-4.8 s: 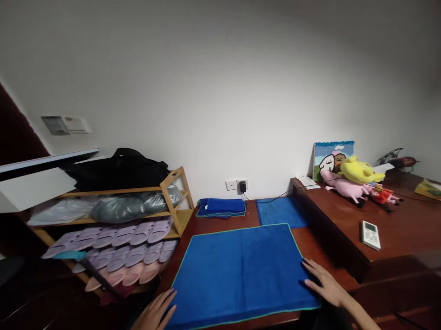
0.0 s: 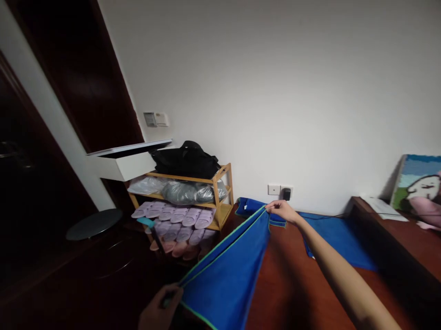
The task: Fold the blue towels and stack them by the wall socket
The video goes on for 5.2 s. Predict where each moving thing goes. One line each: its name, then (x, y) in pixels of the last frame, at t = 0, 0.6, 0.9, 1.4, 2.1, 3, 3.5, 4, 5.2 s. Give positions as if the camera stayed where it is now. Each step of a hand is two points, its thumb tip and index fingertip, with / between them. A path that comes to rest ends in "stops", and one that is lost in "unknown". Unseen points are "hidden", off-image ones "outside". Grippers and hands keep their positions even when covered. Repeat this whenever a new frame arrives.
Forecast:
blue towel with green trim: (231, 275) (256, 282) (268, 277) (292, 286) (313, 307) (270, 293) (270, 276) stops
right hand: (266, 210)/(264, 210) (358, 230)/(343, 224) (410, 255)/(389, 246) (440, 280)/(409, 263) (340, 215)/(333, 211) (308, 301)/(303, 283) (296, 258)/(299, 247) (293, 252)/(296, 242) (292, 250)/(295, 240)

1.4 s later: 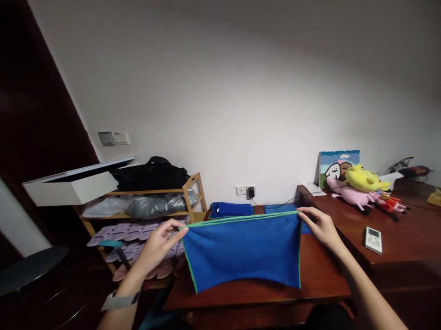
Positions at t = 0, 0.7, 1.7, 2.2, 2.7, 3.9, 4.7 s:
blue towel with green trim: (245, 249) (264, 263) (242, 275) (241, 262) stops
left hand: (189, 229)/(184, 230) (216, 280)/(212, 286) unknown
right hand: (300, 213)/(296, 211) (274, 197)/(272, 196) (266, 267)/(265, 257) (260, 241)/(263, 233) (259, 238)/(261, 231) (257, 237)/(260, 229) (256, 234)/(259, 227)

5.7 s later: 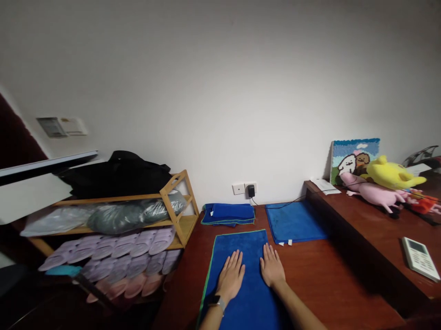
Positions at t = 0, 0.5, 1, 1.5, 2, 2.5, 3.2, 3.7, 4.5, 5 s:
left hand: (243, 266)/(243, 252) (239, 272)/(240, 254) (238, 283)/(236, 266) (229, 290)/(227, 270) (242, 299)/(239, 278) (221, 299)/(218, 279) (251, 304)/(250, 280) (224, 327)/(220, 300) (250, 304)/(246, 281) outside/(214, 308)
right hand: (261, 259)/(263, 246) (263, 273)/(265, 258) (264, 275)/(266, 259) (267, 297)/(268, 277) (267, 298)/(268, 277) (268, 289)/(269, 270) (269, 310)/(272, 287) (271, 311)/(272, 288) (268, 315)/(271, 292) (272, 327)/(275, 302)

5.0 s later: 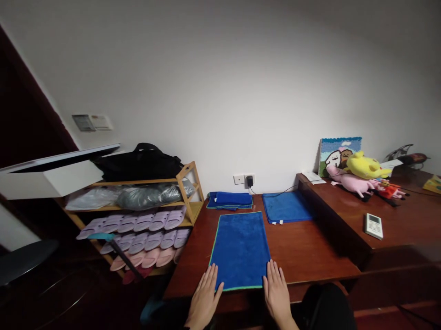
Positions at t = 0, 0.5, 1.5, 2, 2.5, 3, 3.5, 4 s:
left hand: (221, 284)/(218, 265) (230, 272)/(229, 257) (237, 272)/(235, 256) (252, 249)/(248, 238) (227, 254)/(219, 243) (254, 243)/(249, 232) (231, 246)/(223, 237) (241, 243)/(236, 233)
right hand: (262, 277)/(266, 262) (262, 279)/(265, 262) (258, 249)/(260, 239) (258, 250)/(260, 239) (257, 242)/(259, 233) (257, 242)/(260, 232) (256, 242)/(260, 233) (256, 235)/(259, 227)

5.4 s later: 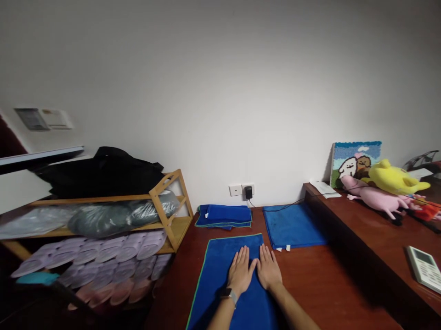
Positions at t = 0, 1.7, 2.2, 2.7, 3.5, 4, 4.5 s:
blue towel with green trim: (233, 283) (233, 283) (233, 283) (233, 283) (211, 297) (205, 289) (207, 317)
folded blue towels with white tags: (293, 225) (293, 225) (295, 232) (313, 281) (326, 309) stops
left hand: (254, 260)/(249, 247) (224, 282)/(226, 264) unknown
right hand: (258, 260)/(260, 247) (261, 243)/(259, 233) (286, 257)/(285, 245) (292, 323)/(291, 298) (248, 245)/(248, 243) (242, 228)/(246, 232) (286, 212)/(284, 210)

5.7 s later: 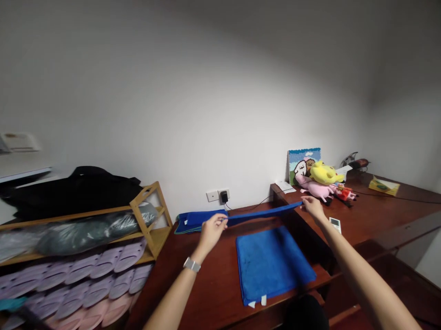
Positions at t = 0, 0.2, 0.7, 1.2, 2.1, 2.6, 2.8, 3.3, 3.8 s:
blue towel with green trim: (264, 214) (269, 245) (270, 253) (271, 262) (269, 250) (262, 225) (260, 222) stops
left hand: (228, 219)/(227, 218) (237, 266)/(240, 264) (235, 285)/(238, 281) (239, 304)/(244, 306) (258, 284)/(264, 269) (225, 258)/(226, 246) (181, 279)/(185, 269) (178, 278)/(180, 267) (178, 279)/(180, 268)
right hand: (301, 198)/(299, 198) (311, 234)/(305, 233) (320, 256)/(315, 254) (319, 269)/(316, 264) (273, 274)/(272, 260) (265, 240)/(265, 231) (265, 235)/(265, 227) (264, 232)/(265, 226) (226, 224)/(225, 215)

